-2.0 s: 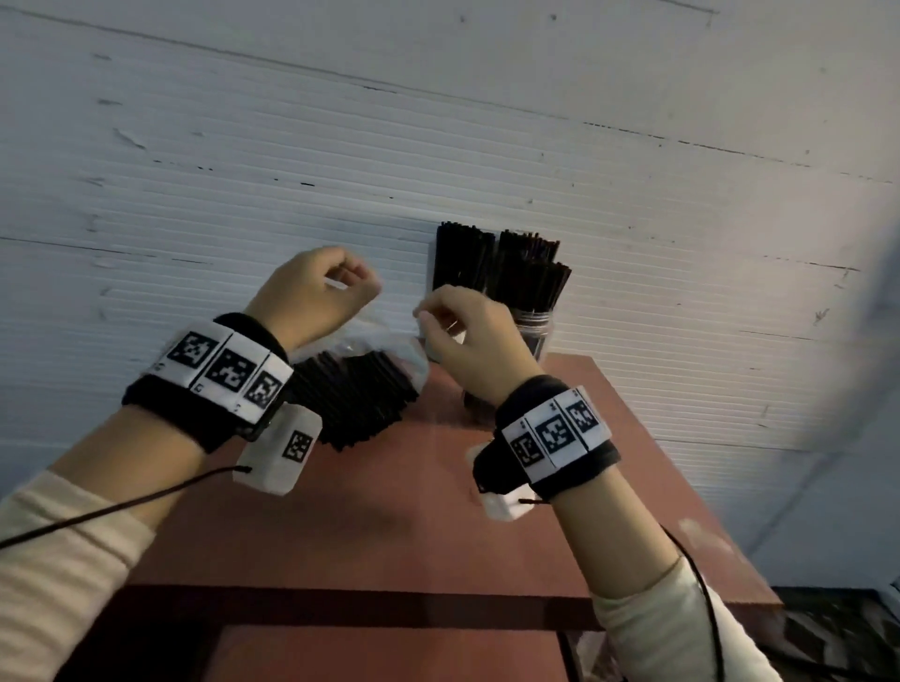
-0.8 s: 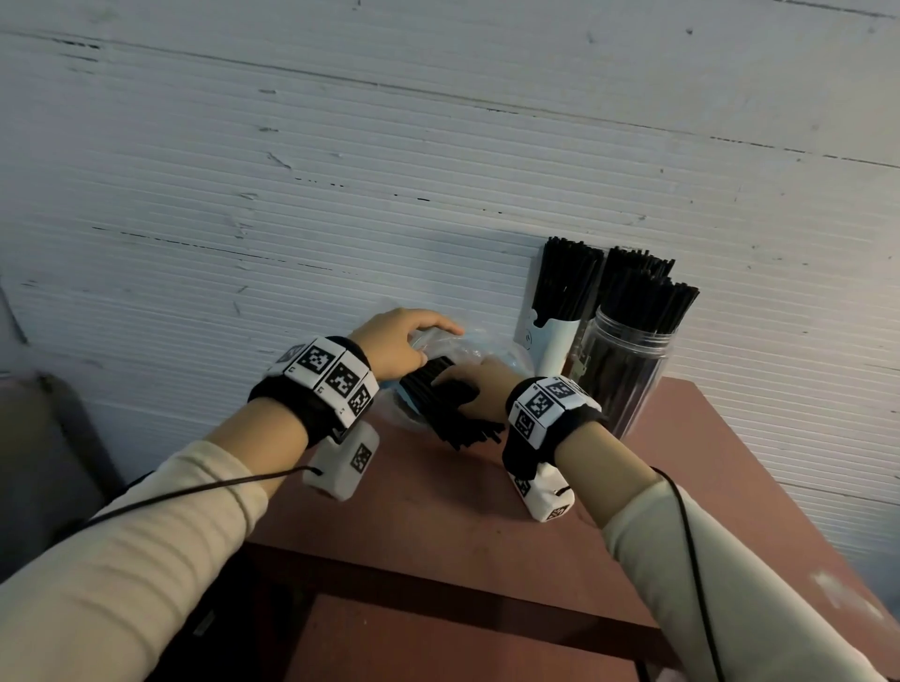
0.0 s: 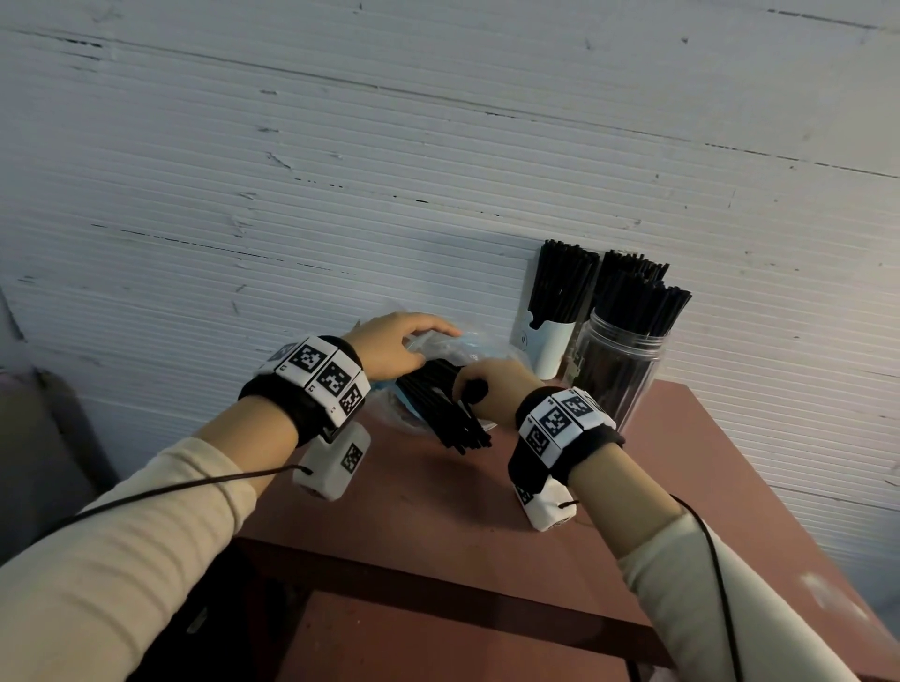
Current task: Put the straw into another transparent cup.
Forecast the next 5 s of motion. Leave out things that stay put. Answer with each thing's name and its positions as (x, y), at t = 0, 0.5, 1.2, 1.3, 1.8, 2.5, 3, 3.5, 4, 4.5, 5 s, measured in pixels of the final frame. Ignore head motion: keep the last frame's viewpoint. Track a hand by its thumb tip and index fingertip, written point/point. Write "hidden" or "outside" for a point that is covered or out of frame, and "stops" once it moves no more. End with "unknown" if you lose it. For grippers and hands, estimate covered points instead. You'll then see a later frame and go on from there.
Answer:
bundle of black straws: (457, 384) (522, 394) (647, 366) (662, 360) (638, 411) (657, 405) (795, 257) (742, 223) (726, 235) (748, 239) (717, 250)
transparent plastic jar: (613, 373) (613, 373) (613, 373) (613, 373) (613, 373) (613, 373) (613, 373) (610, 388) (610, 393) stops
clear plastic bag: (447, 366) (453, 382) (423, 356) stops
left hand: (422, 356)/(461, 332) (437, 354)/(458, 324) (645, 388)/(618, 397) (666, 387)/(627, 404) (678, 443)/(659, 447) (651, 437)/(635, 426) (690, 354)/(603, 259) (635, 365)/(647, 325) (663, 339)/(646, 311) (666, 342)/(649, 321) (659, 341)/(638, 320)
right hand: (473, 398)/(450, 399) (535, 422)/(512, 408) (652, 352)/(642, 327) (669, 324)/(658, 297) (635, 342)/(626, 318) (629, 416)/(634, 340) (739, 233)/(743, 241) (709, 201)/(719, 206) (695, 214)/(699, 223) (703, 219)/(709, 226) (677, 229)/(685, 241)

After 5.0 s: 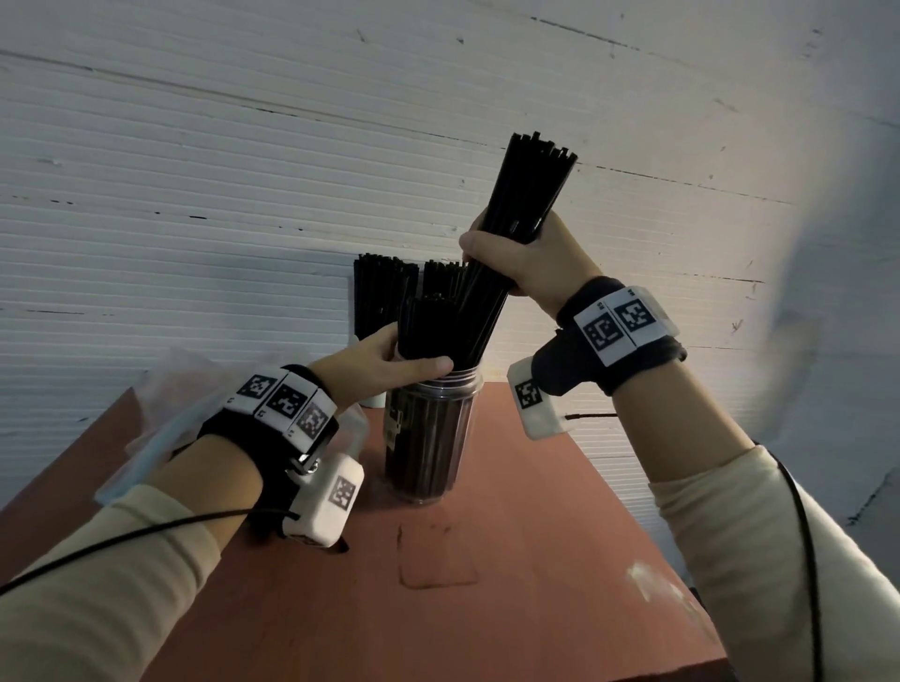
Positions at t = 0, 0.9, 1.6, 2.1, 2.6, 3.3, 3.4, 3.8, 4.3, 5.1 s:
bundle of black straws: (499, 260) (475, 285) (453, 326) (455, 329) hidden hidden hidden hidden hidden hidden
transparent plastic jar: (429, 435) (428, 443) (427, 442) (432, 449) (432, 458) (426, 458) (426, 456) (424, 449) (427, 443) (421, 443)
left hand: (461, 365)/(450, 339) (454, 388)/(435, 344) (446, 384)/(441, 351) (453, 385)/(442, 351) (453, 387)/(443, 353) (451, 384)/(437, 355) (448, 377)/(430, 350) (453, 372)/(426, 343) stops
right hand: (461, 240)/(470, 252) (439, 264)/(446, 257) (455, 277)/(452, 243) (478, 322)/(461, 265) (483, 315)/(518, 250) (484, 347)/(478, 336) (488, 353)/(476, 347) (499, 328)/(495, 307) (452, 267)/(457, 214) (445, 296)/(452, 248)

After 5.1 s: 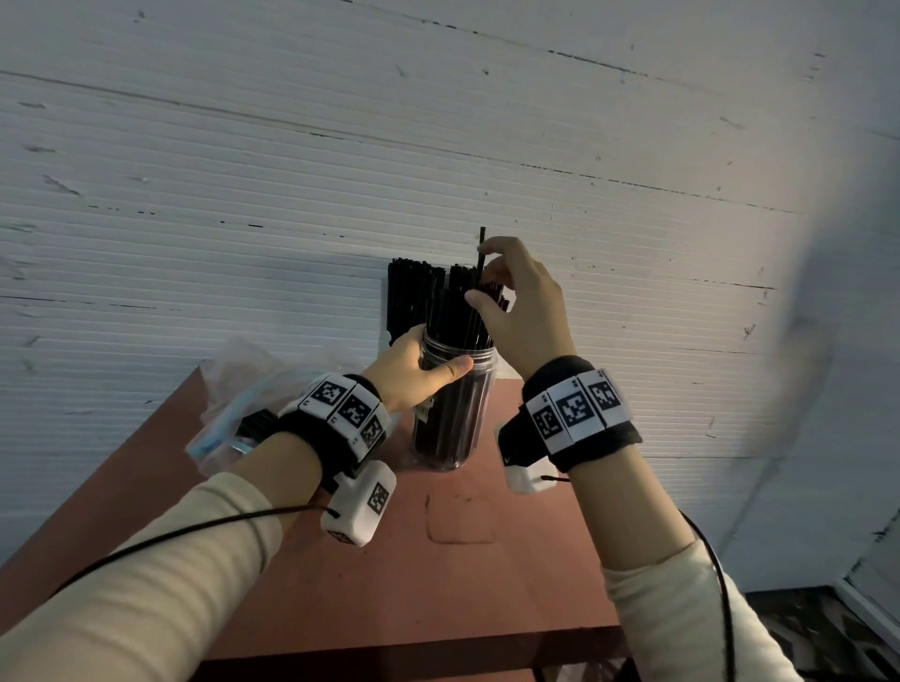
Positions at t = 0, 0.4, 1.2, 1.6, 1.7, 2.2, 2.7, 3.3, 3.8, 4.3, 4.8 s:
bundle of black straws: (257, 426) (257, 426) (257, 426) (257, 426) (257, 426) (257, 426) (257, 426) (285, 463) (275, 450) (286, 440) (309, 438)
transparent plastic jar: (451, 405) (453, 407) (454, 405) (452, 406) (451, 407) (446, 409) (418, 399) stops
clear plastic bag: (257, 398) (257, 398) (257, 398) (257, 398) (257, 398) (257, 398) (257, 398) (308, 410) (290, 412) (304, 405) (306, 418)
left hand: (472, 358)/(452, 335) (470, 357)/(454, 336) (475, 359)/(452, 332) (474, 359)/(455, 336) (474, 359)/(454, 338) (476, 358)/(458, 334) (356, 333)/(362, 317) (235, 431)/(300, 400) (230, 423)/(290, 375) (232, 417)/(297, 371) (224, 421)/(286, 375)
right hand: (471, 291)/(477, 250) (474, 311)/(474, 285) (491, 266)/(485, 247) (490, 277)/(481, 284) (474, 284)/(474, 265) (450, 309)/(456, 289) (402, 329)/(405, 324) (357, 506)/(352, 452) (328, 421)/(318, 422) (287, 463)/(274, 417) (331, 471)/(302, 441)

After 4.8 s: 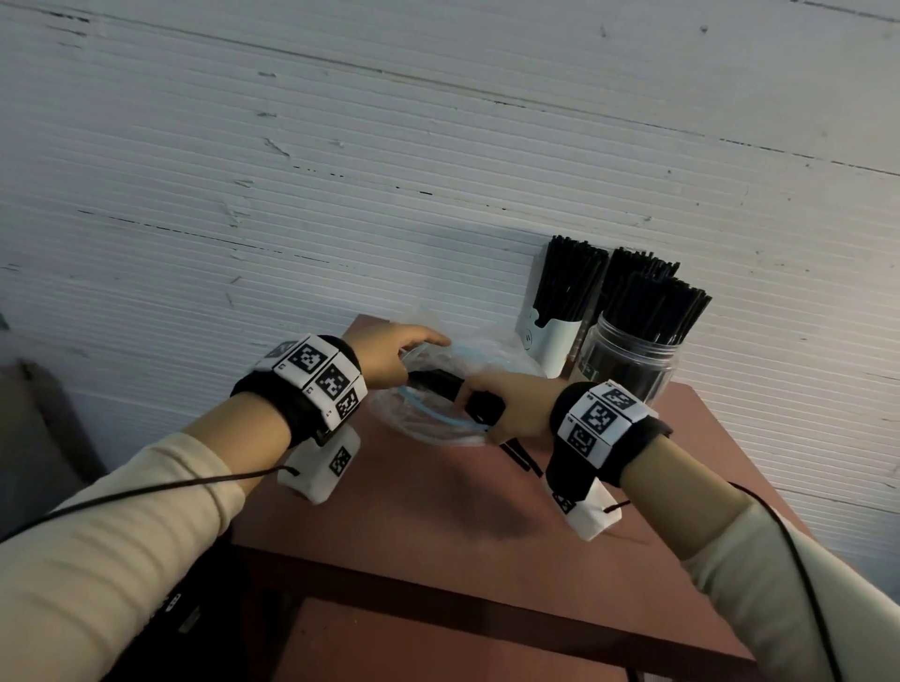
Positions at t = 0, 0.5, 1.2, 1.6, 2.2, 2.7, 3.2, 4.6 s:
bundle of black straws: (475, 402) (511, 409) (478, 434) (469, 425) (467, 421) (477, 418) (474, 396) (480, 371)
clear plastic bag: (457, 382) (482, 388) (483, 393) (478, 389) (482, 376) (470, 381) (459, 375) (447, 379)
left hand: (394, 373)/(448, 339) (430, 379)/(469, 329) (426, 381)/(461, 332) (422, 383)/(460, 331) (431, 384)/(467, 330) (422, 385)/(468, 332) (396, 358)/(468, 314) (384, 339)/(434, 300)
right hand: (486, 437)/(458, 403) (523, 444)/(491, 411) (516, 443)/(551, 462) (502, 433)/(506, 425) (440, 430)/(459, 396) (462, 438)/(474, 425) (457, 416)/(461, 399) (476, 400)/(465, 376)

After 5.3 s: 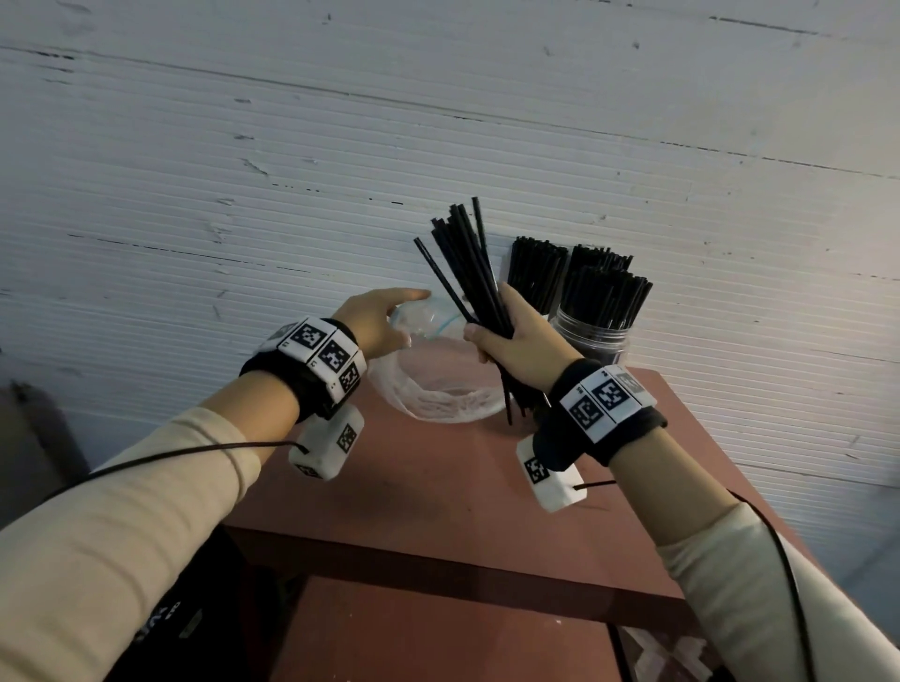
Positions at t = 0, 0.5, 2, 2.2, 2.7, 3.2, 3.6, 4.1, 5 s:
bundle of black straws: (491, 312) (489, 318) (489, 328) (494, 321) (505, 376) (521, 377) (542, 331) (716, 242) (688, 210)
transparent plastic jar: (591, 352) (591, 352) (591, 352) (591, 352) (591, 352) (591, 352) (591, 352) (617, 372) (595, 375)
clear plastic bag: (439, 366) (437, 374) (436, 334) stops
left hand: (405, 337)/(424, 288) (410, 350)/(419, 302) (530, 289)/(524, 313) (528, 285)/(524, 299) (558, 378)/(539, 390) (572, 413)/(547, 418) (587, 349)/(552, 381) (639, 330)/(594, 271) (635, 326)/(604, 297)
right hand: (465, 322)/(468, 301) (457, 328)/(466, 337) (498, 368)/(506, 342) (514, 337)/(525, 330) (518, 307)/(498, 286) (520, 311)/(513, 310) (566, 312)/(616, 225) (652, 235)/(667, 259) (644, 204)/(646, 225)

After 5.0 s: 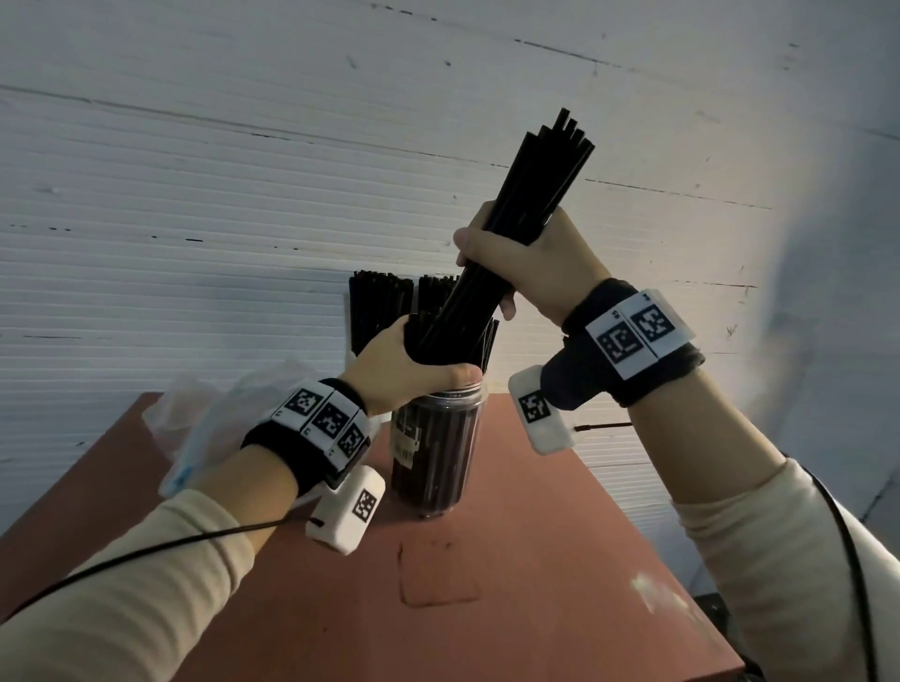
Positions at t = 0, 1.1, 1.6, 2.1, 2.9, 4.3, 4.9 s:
bundle of black straws: (506, 242) (516, 264) (525, 269) (523, 270) (519, 267) (498, 266) (485, 280)
left hand: (479, 373)/(450, 338) (483, 376)/(444, 324) (463, 382)/(464, 355) (464, 380)/(456, 353) (466, 384)/(452, 339) (456, 420)/(428, 338) (455, 409)/(428, 343)
right hand: (459, 237)/(467, 261) (483, 253)/(489, 275) (489, 253)/(495, 276) (487, 250)/(496, 277) (480, 249)/(488, 273) (456, 259)/(477, 284) (449, 266)/(465, 264)

